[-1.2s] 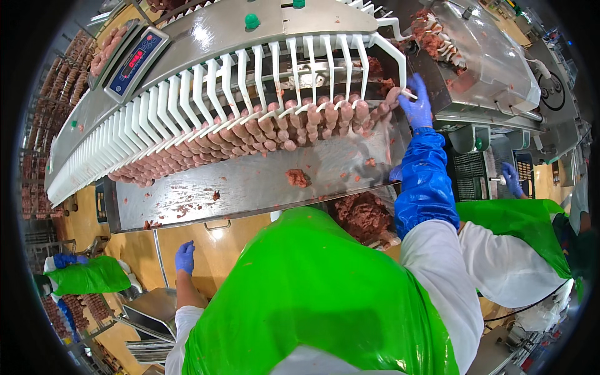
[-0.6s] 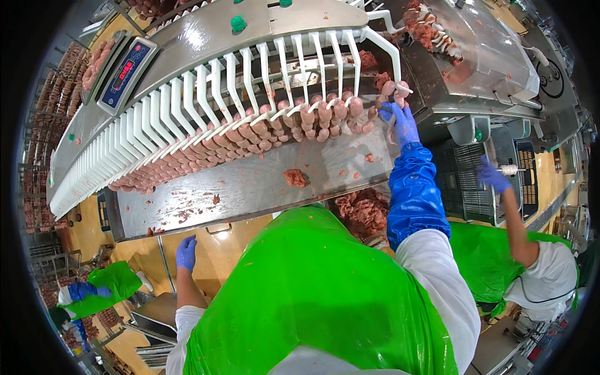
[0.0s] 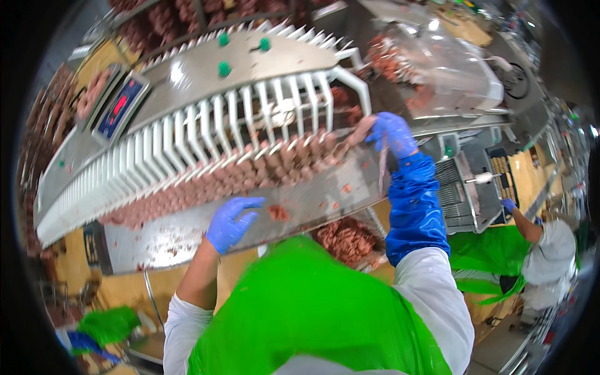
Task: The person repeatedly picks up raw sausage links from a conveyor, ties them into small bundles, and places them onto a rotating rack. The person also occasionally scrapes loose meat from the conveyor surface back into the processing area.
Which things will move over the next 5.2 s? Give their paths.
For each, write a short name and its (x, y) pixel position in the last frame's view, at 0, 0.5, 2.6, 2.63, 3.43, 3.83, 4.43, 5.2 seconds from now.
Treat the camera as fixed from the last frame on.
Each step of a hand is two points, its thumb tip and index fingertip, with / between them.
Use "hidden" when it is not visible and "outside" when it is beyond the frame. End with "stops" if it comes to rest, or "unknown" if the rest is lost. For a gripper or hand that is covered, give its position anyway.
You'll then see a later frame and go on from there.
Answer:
string of raw sausage links: (361, 131) (318, 175) (380, 202) (379, 202) (337, 184) (346, 196) (366, 137) (376, 151)
left hand: (254, 217)/(258, 204) (313, 186)/(317, 200) (321, 183)/(319, 177) (323, 182)/(319, 176) (328, 189)/(326, 190) (334, 196)/(336, 195) (346, 151)/(351, 143) (287, 205)/(279, 197)
right hand: (375, 118)/(369, 124) (336, 182)/(339, 179) (434, 234)/(434, 234) (434, 230)/(434, 230) (343, 188)/(339, 169) (354, 185)/(348, 163) (392, 122)/(390, 109) (315, 188)/(315, 185)

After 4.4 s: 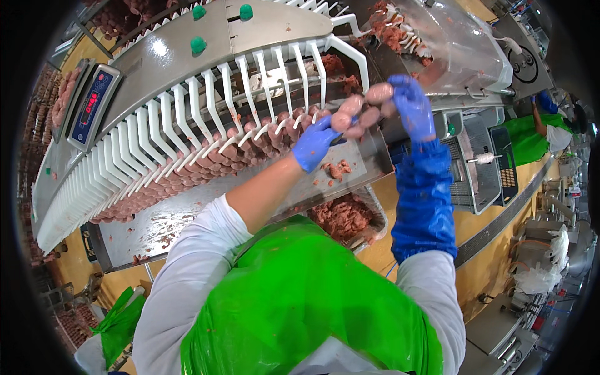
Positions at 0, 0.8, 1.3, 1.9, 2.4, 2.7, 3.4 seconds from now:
string of raw sausage links: (362, 111) (372, 124) stops
loose ground meat scraps: (332, 66) (332, 66) hidden hidden (295, 130) (292, 128) (290, 188)
left hand: (342, 131)/(346, 120) (278, 185)/(269, 176) (229, 226)/(236, 215) (243, 215)/(247, 206) (247, 212)/(248, 204) (247, 209)/(247, 202) (255, 185)/(251, 178)
right hand: (394, 98)/(391, 83) (308, 165)/(307, 162) (365, 103)/(370, 101) (383, 104)/(388, 103) (361, 144)/(366, 141) (357, 136)/(363, 133) (297, 182)/(298, 174)

